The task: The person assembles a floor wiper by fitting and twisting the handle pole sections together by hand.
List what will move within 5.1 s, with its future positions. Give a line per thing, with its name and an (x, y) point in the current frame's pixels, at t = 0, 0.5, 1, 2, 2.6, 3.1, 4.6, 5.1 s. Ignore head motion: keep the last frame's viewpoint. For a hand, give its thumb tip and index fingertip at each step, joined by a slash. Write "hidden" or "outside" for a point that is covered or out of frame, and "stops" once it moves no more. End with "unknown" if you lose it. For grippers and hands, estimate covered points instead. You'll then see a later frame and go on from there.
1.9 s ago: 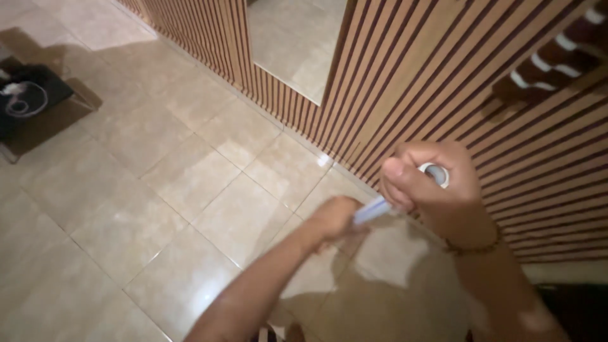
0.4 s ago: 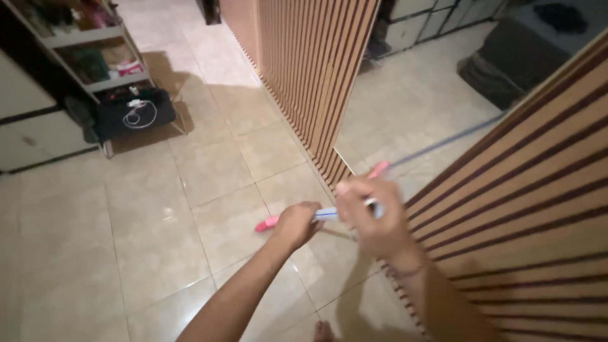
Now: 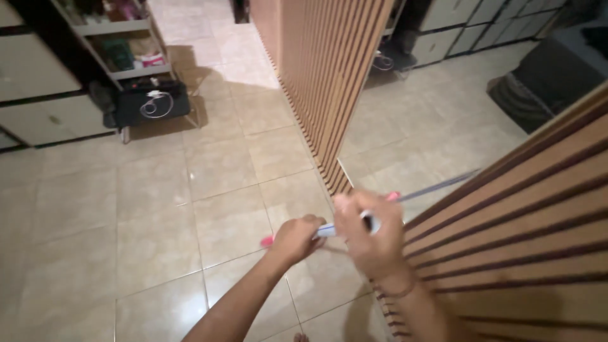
pink-headed broom with light blue handle: (324, 231) (277, 219) (166, 261) (123, 239) (136, 174) (50, 134) outside outside
left hand: (320, 242)/(320, 234) (283, 233)/(280, 223) (208, 251)/(206, 248) (167, 235)/(167, 229) (167, 179)/(167, 177) (87, 161)/(81, 159) (39, 153)/(43, 148) outside
right hand: (342, 200)/(349, 228) (289, 160)/(301, 191) (115, 269)/(124, 279) (48, 234)/(66, 244) (79, 151)/(98, 160) (27, 30)/(33, 44) outside outside

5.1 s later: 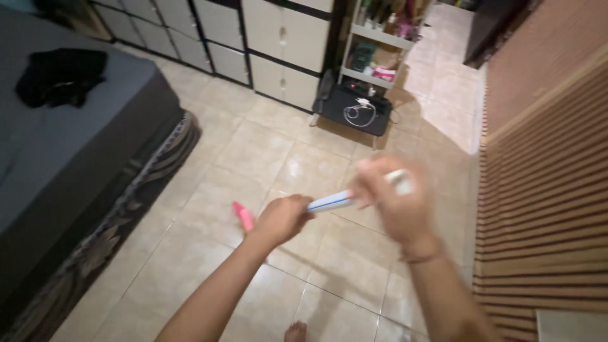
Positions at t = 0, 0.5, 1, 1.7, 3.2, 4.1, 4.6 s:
pink-headed broom with light blue handle: (318, 204) (379, 240) (469, 280) (447, 316) outside outside outside
left hand: (313, 217)/(311, 209) (386, 245)/(388, 235) (430, 275)/(426, 262) (442, 302)/(444, 290) outside outside outside
right hand: (364, 166)/(360, 181) (367, 264)/(372, 269) outside outside outside outside outside

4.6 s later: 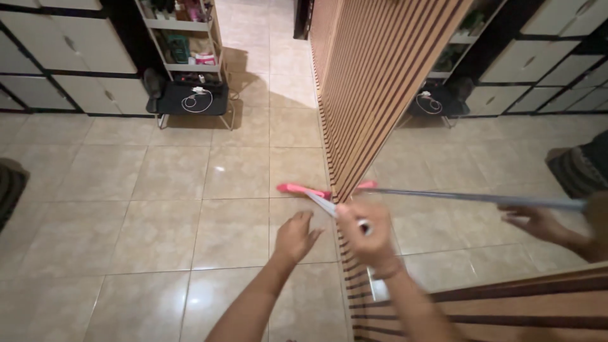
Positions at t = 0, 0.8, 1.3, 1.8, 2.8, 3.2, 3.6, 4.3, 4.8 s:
pink-headed broom with light blue handle: (324, 204) (354, 214) (323, 193) (242, 132) (210, 93) (247, 96) (297, 66) (308, 73) (300, 77)
left hand: (322, 230)/(312, 214) (355, 224)/(356, 215) (326, 213)/(320, 202) (254, 153)/(252, 145) (228, 121)/(224, 116) (256, 116)/(255, 111) (300, 95)/(298, 92) (312, 95)/(312, 93) (302, 101)/(301, 97)
right hand: (341, 208)/(341, 225) (366, 217)/(367, 232) (330, 129)/(338, 163) (242, 90)/(250, 116) (197, 37)/(203, 56) (240, 57)/(245, 70) (305, 10)/(306, 29) (306, 31)/(312, 44) (299, 33)/(305, 45)

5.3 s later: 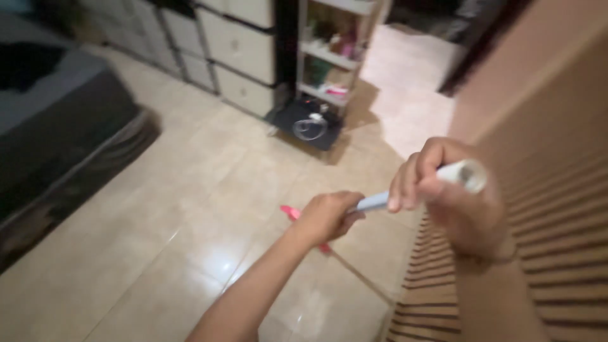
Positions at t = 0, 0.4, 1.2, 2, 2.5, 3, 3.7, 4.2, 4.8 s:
pink-headed broom with light blue handle: (367, 203) (193, 184) (161, 152) (213, 161) (264, 148) (300, 173) (248, 198) (218, 266) (301, 268)
left hand: (358, 215)/(361, 201) (207, 193)/(207, 192) (200, 168)/(200, 159) (241, 172)/(237, 173) (276, 162)/(274, 160) (296, 181)/(295, 182) (254, 209)/(254, 206) (230, 267)/(230, 264) (314, 261)/(312, 252)
right hand: (423, 173)/(432, 186) (191, 147)/(197, 169) (116, 97)/(122, 121) (170, 112)/(180, 141) (253, 100)/(264, 126) (312, 140)/(313, 158) (244, 160)/(256, 187) (201, 239)/(213, 262) (294, 291)/(310, 306)

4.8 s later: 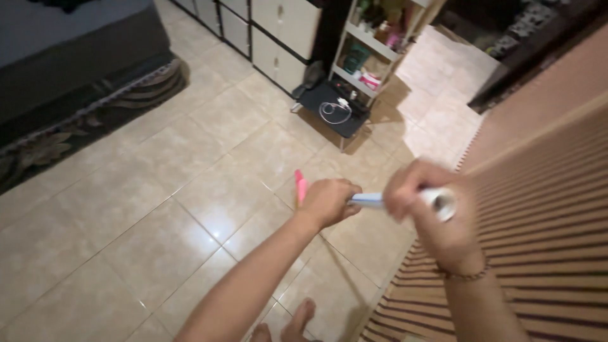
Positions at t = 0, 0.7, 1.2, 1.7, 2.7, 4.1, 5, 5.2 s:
pink-headed broom with light blue handle: (361, 199) (422, 161) (516, 161) (476, 118) (428, 62) (501, 89) (509, 146) (521, 139)
left hand: (356, 209)/(354, 201) (421, 178)/(417, 175) (493, 184)/(487, 176) (471, 143)/(474, 140) (418, 91)/(413, 87) (484, 130)/(482, 130) (483, 175)/(484, 171) (489, 174)/(484, 166)
right hand: (393, 187)/(401, 204) (444, 150)/(448, 166) (588, 98)/(590, 125) (502, 98)/(500, 105) (487, 16)/(475, 26) (606, 10)/(588, 30) (584, 97)/(566, 116) outside/(599, 87)

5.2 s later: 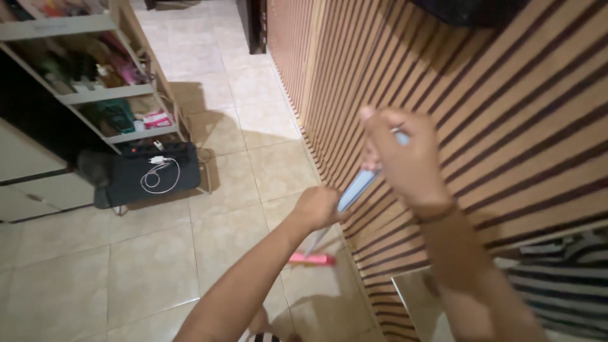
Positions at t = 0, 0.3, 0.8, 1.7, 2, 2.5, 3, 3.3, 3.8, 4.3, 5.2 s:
pink-headed broom with light blue handle: (347, 198) (308, 171) (243, 105) (179, 82) (237, 78) (331, 114) (298, 67) (275, 45) (247, 25) outside outside
left hand: (348, 215)/(337, 207) (313, 188)/(311, 180) (256, 124)/(259, 116) (200, 104)/(200, 100) (250, 104)/(249, 97) (342, 142)/(342, 134) (308, 96)/(308, 88) (283, 73)/(288, 64) (255, 48)/(259, 43) (246, 21)/(244, 15) (241, 8)/(237, 7)
right hand: (363, 115)/(373, 148) (307, 116)/(316, 141) (227, 87)/(236, 99) (160, 61)/(168, 74) (235, 33)/(237, 48) (333, 27)/(339, 48) (299, 9)/(303, 28) outside/(274, 14) outside/(238, 4) outside outside

